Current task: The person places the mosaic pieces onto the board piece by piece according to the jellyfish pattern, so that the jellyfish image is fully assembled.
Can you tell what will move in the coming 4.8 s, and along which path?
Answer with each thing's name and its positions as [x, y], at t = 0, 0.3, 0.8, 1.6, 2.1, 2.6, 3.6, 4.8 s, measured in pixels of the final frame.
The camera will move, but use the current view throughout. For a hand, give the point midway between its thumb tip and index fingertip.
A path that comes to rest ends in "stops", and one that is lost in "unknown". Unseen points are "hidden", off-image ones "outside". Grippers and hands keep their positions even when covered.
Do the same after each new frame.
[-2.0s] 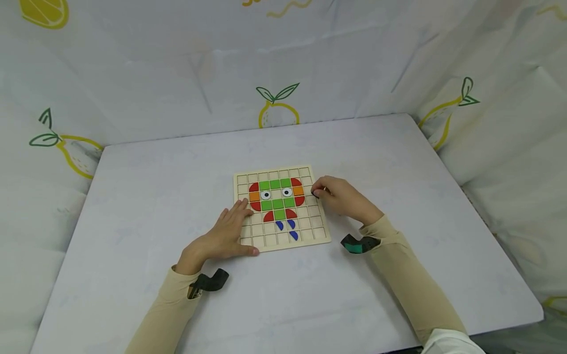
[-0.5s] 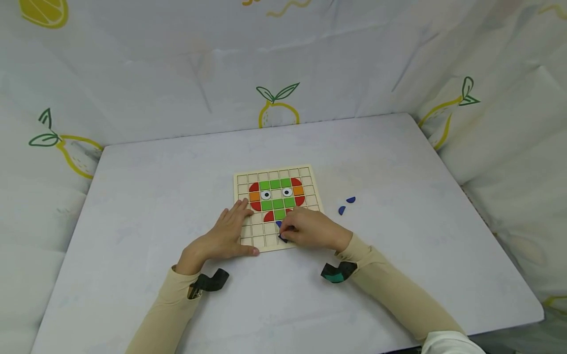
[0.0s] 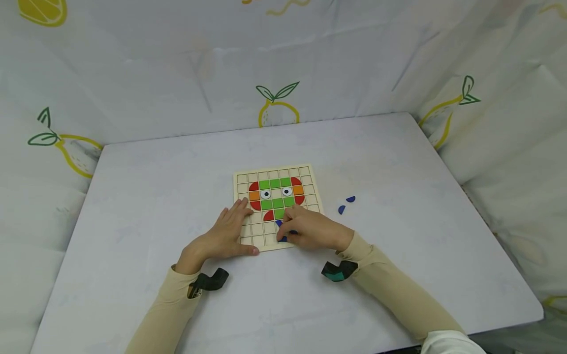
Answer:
blue half-circle mosaic piece: [351, 199] [351, 199] [351, 199] [351, 199] [351, 199] [351, 199] [350, 200] [332, 191]
right hand: [289, 241] [289, 241] [288, 241] [286, 240] [287, 239] [287, 238] [358, 196] [340, 192]

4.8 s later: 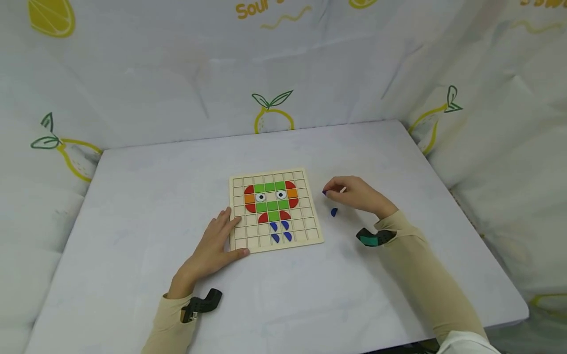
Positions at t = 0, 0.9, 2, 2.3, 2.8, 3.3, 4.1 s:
blue half-circle mosaic piece: [324, 193] [280, 204] [263, 229] stops
right hand: [332, 194] [286, 205] [268, 228] [267, 230] [267, 229] [269, 219] [322, 196]

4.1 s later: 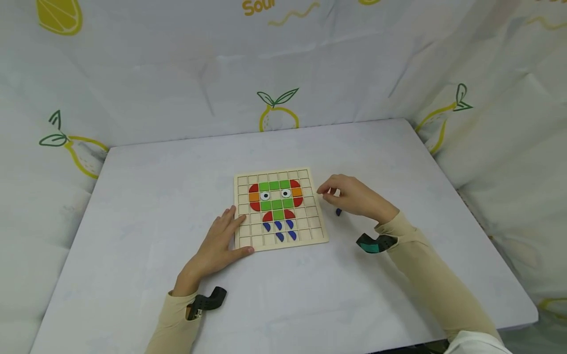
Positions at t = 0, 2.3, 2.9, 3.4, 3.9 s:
blue half-circle mosaic piece: [338, 211] [291, 209] [276, 228] [271, 240] hidden
right hand: [327, 196] [296, 211] [280, 230] [273, 239] unknown

